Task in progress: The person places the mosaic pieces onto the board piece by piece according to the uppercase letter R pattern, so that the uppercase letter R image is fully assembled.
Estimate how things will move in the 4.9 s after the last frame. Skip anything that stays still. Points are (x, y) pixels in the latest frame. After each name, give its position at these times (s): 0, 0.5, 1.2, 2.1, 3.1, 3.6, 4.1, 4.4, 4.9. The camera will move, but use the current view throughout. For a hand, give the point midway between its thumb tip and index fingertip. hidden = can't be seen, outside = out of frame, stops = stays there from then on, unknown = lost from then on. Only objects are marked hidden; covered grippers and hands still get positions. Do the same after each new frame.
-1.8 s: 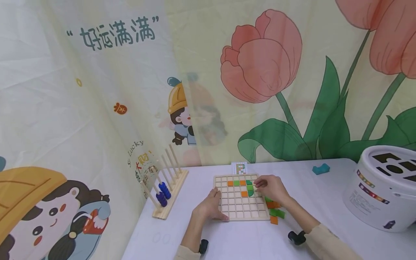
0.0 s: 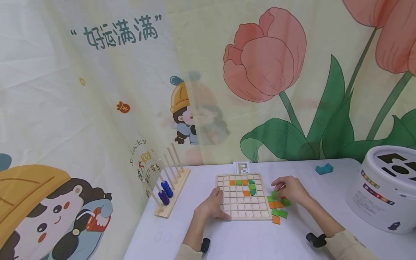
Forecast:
green square mosaic tile: (274, 194) (261, 193) (249, 192) (240, 194) stops
right hand: (274, 191) (260, 187) (249, 187) (239, 192) (258, 184) (273, 190) (282, 196) (284, 195) (280, 191)

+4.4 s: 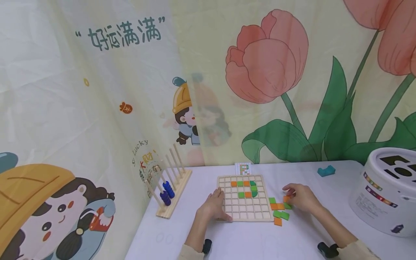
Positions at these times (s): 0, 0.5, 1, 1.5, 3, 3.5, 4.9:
orange square mosaic tile: (287, 199) (282, 195) (268, 193) (255, 192) (235, 195) stops
right hand: (285, 197) (282, 192) (268, 188) (255, 188) (234, 192) (239, 188) (270, 199)

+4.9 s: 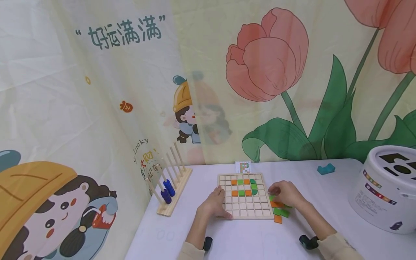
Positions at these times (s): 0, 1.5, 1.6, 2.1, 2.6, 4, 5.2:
green square mosaic tile: (272, 198) (251, 186) (249, 186) (239, 186) (234, 187) stops
right hand: (270, 197) (251, 183) (249, 183) (239, 182) (234, 184) (254, 183) (287, 202)

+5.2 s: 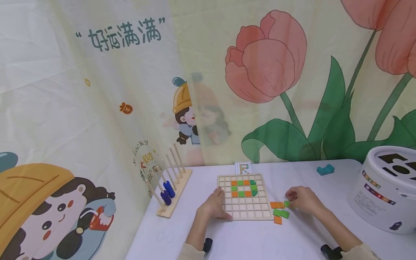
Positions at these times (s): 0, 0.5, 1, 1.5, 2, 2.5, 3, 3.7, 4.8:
green square mosaic tile: (287, 204) (288, 203) (278, 196) (261, 193) (247, 193) (237, 198) stops
right hand: (287, 203) (288, 200) (278, 194) (261, 191) (247, 191) (237, 195) (235, 197) (249, 191) (280, 202)

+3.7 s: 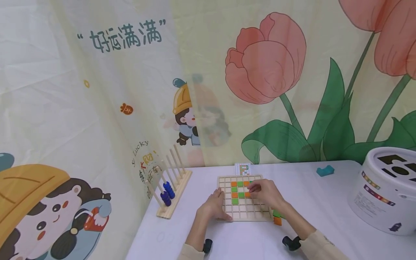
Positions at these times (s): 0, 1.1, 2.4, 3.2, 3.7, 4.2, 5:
orange square mosaic tile: hidden (281, 205) (253, 197) (242, 200) stops
right hand: (249, 193) (280, 204) (252, 193) (242, 196) (243, 197) (256, 191) (273, 206)

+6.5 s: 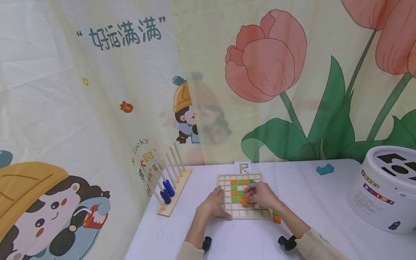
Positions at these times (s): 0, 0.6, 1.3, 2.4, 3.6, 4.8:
orange square mosaic tile: (244, 201) (235, 205) stops
green square mosaic tile: (284, 213) (284, 213) (284, 213) (284, 213) (276, 203) (250, 204)
right hand: (244, 198) (234, 202) (236, 202) (274, 205) (275, 198) (249, 198)

